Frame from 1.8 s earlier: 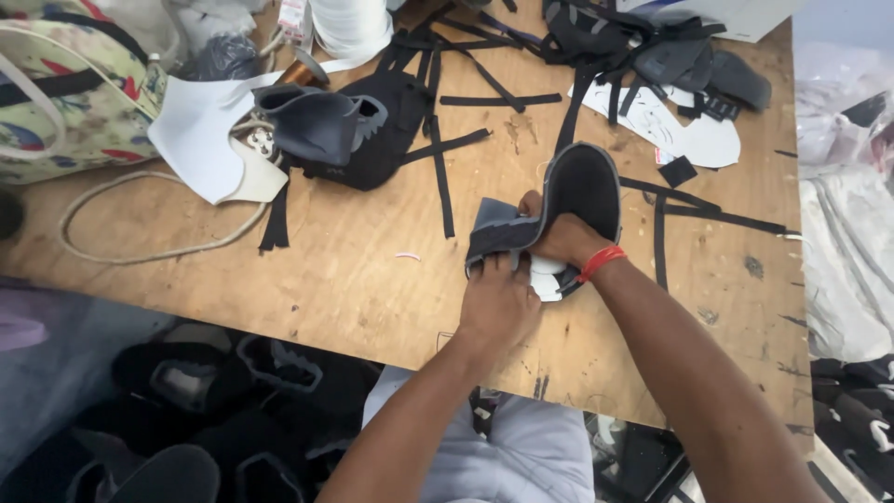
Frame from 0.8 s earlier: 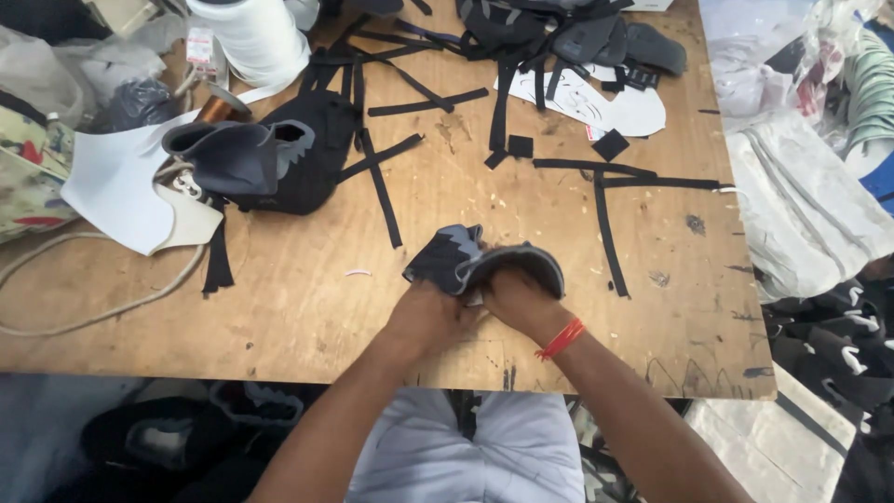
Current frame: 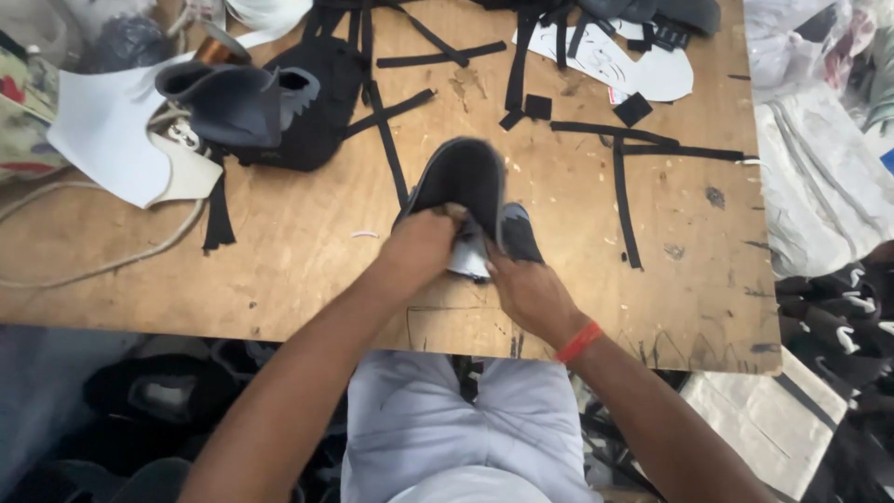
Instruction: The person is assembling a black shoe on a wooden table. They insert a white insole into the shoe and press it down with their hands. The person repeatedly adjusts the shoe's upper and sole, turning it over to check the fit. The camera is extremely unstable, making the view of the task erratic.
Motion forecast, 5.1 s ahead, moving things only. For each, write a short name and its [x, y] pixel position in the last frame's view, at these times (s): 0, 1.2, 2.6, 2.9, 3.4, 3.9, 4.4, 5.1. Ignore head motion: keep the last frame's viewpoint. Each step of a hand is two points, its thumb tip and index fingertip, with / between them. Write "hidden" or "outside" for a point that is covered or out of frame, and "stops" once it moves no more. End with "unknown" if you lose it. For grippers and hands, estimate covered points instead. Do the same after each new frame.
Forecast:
black shoe upper with grey trim: [468, 207] [475, 221] [480, 235] [482, 235] [515, 232] [428, 230] [432, 246] [450, 238]
left hand: [453, 245]/[458, 228] [451, 265]/[472, 237] [442, 314]/[442, 314] [446, 304]/[449, 293] [528, 293]/[525, 284] [443, 235]/[453, 217] [445, 265]/[460, 235] [480, 244]/[488, 223]
right hand: [494, 277]/[485, 235] [491, 268]/[483, 227] [485, 264]/[481, 255] [512, 255]/[497, 246] [473, 280]/[468, 252] [481, 254]/[478, 244] [489, 276]/[471, 257] [506, 269]/[493, 250]

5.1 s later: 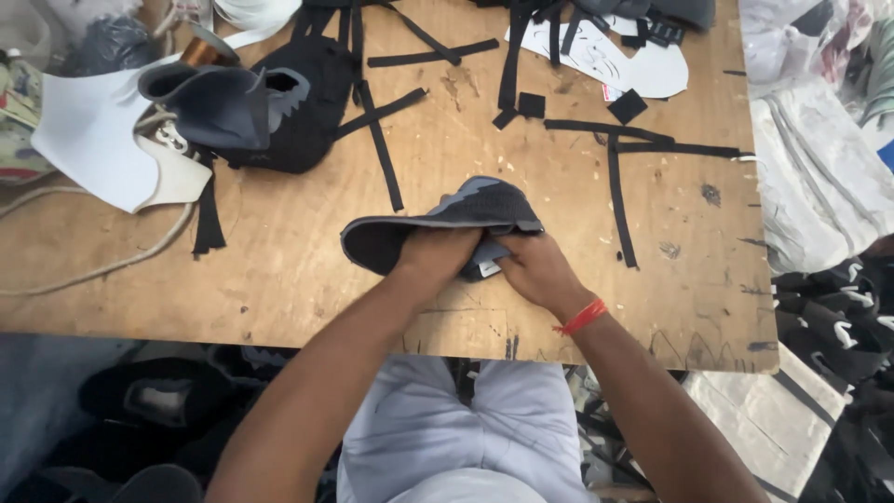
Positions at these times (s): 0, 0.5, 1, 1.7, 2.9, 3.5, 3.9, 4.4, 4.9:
black shoe upper with grey trim: [444, 224] [451, 239] [456, 237] [431, 266] [497, 218] [494, 213] [492, 217] [493, 228] [499, 218]
left hand: [475, 229]/[484, 207] [447, 263]/[452, 224] [457, 264]/[461, 220] [489, 292]/[494, 260] [441, 237]/[438, 221] [443, 259]/[454, 228] [449, 275]/[453, 231] [479, 297]/[459, 237] [476, 335]/[474, 258]
right hand: [502, 256]/[489, 236] [467, 288]/[480, 251] [475, 277]/[474, 254] [479, 227]/[471, 203] [469, 243]/[470, 206] [483, 215]/[476, 204] [491, 239]/[476, 223] [494, 269]/[472, 249] [498, 241]/[488, 217]

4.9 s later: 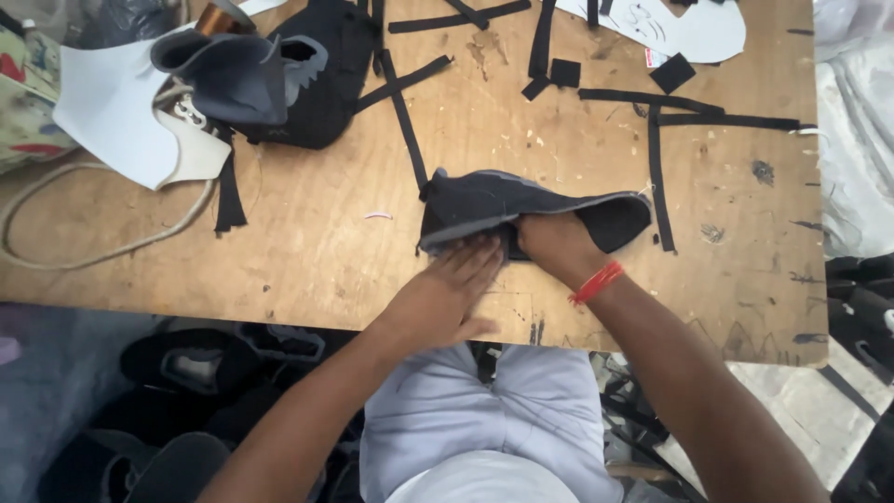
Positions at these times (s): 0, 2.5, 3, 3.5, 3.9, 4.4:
black shoe upper with grey trim: [272, 77] hidden hidden hidden [467, 214] [503, 187]
black shoe upper with white trim: hidden outside outside [751, 55] [661, 12] [661, 12]

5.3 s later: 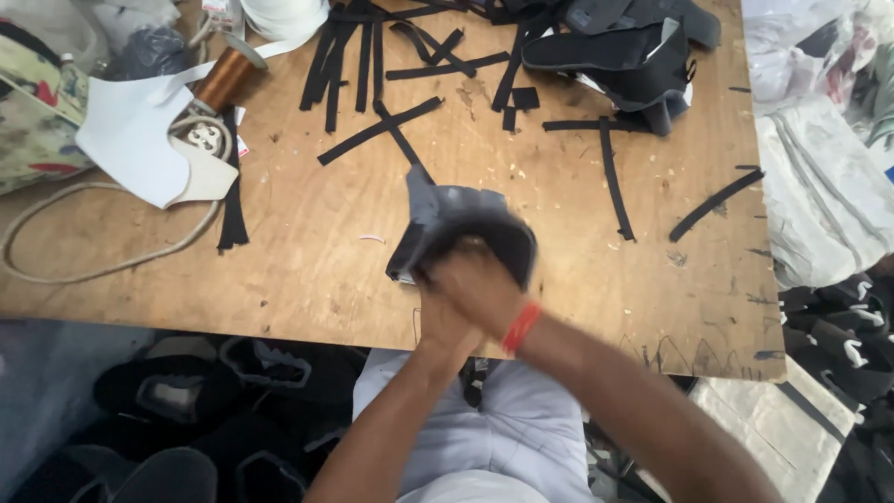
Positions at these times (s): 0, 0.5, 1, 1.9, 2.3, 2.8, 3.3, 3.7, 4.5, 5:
black shoe upper with grey trim: [461, 231] [489, 196] [485, 208] [496, 249] [512, 234] [465, 209] [459, 238] [464, 228] [480, 211] [482, 242]
left hand: [492, 289]/[481, 246] [487, 276]/[475, 244] [486, 281]/[477, 258] [497, 291]/[493, 246] [503, 283]/[495, 252] [453, 239]/[455, 232] [456, 294]/[461, 271] [464, 287]/[465, 251] [463, 251]/[473, 228] [472, 279]/[475, 241]
right hand: [450, 266]/[456, 259] [481, 231]/[489, 233] [485, 248]/[490, 247] [497, 271]/[491, 235] [499, 261]/[493, 260] [507, 284]/[481, 258] [498, 270]/[477, 244] [498, 275]/[478, 239] [500, 263]/[493, 234] [491, 269]/[481, 234]

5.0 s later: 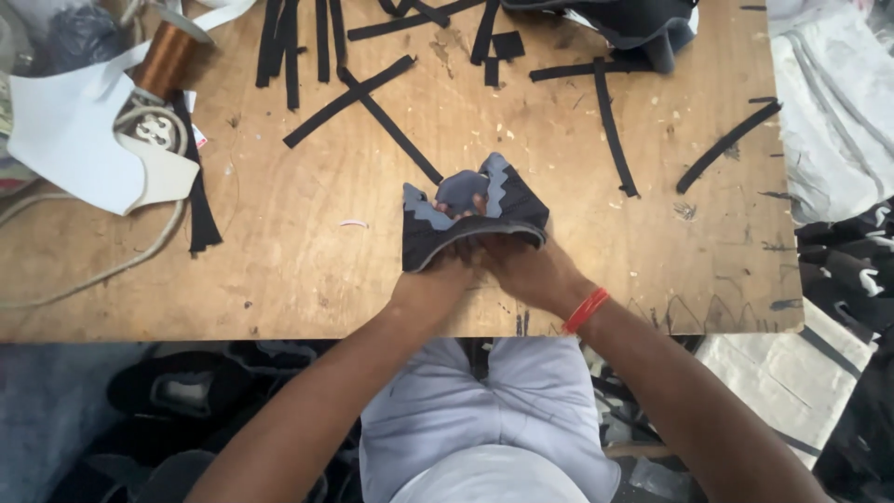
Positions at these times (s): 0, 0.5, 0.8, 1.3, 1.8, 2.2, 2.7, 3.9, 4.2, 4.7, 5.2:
black shoe upper with grey trim: [472, 219] [481, 208] [487, 203] [388, 219] [421, 232] [425, 209] [416, 200] [455, 231] [426, 247] [467, 234] [512, 219]
left hand: [464, 260]/[464, 219] [456, 276]/[467, 249] [528, 308]/[535, 309] [418, 228]/[419, 207] [435, 248]/[450, 205] [450, 213]/[459, 190] [452, 204]/[468, 190] [455, 297]/[453, 270] [463, 306]/[461, 273] [477, 259]/[459, 212] [469, 247]/[459, 212]
right hand: [484, 247]/[469, 212] [502, 226]/[494, 214] [474, 260]/[464, 241] [445, 232]/[441, 217] [484, 252]/[464, 228] [493, 237]/[477, 215] [479, 241]/[463, 223] [445, 255]/[435, 225] [441, 282]/[429, 252] [475, 340]/[472, 342] [491, 231]/[481, 213]

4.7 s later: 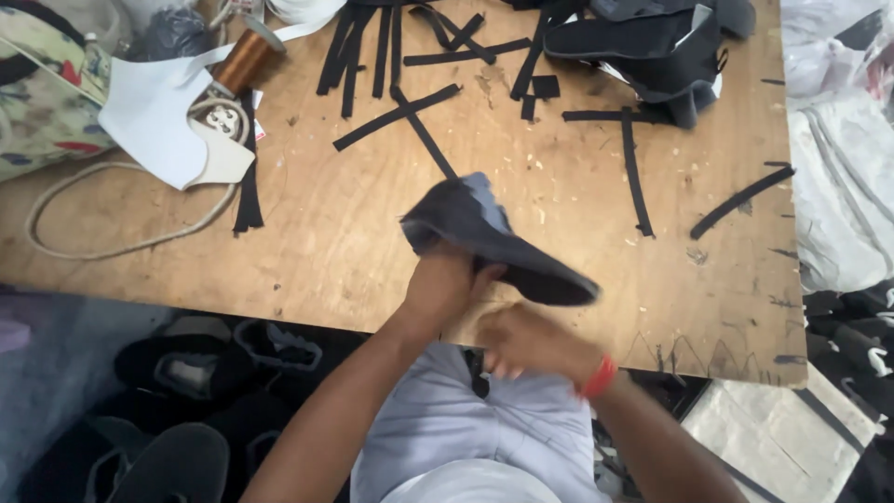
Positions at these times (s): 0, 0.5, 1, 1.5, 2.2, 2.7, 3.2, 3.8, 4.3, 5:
black shoe upper with grey trim: [489, 240] [530, 232] [537, 233] [538, 232] [509, 239] [519, 236] [500, 229] [542, 236] [534, 244] [546, 241]
left hand: [496, 263]/[484, 220] [489, 254]/[482, 222] [476, 235]/[485, 217] [480, 243]/[481, 227] unknown
right hand: [488, 338]/[484, 342] [510, 241]/[502, 224] [525, 241]/[518, 219] [524, 246]/[519, 222] [494, 228]/[505, 215] [512, 260]/[511, 233] [517, 239]/[512, 223] [541, 251]/[527, 234] [532, 270]/[517, 257] [533, 271]/[530, 265]

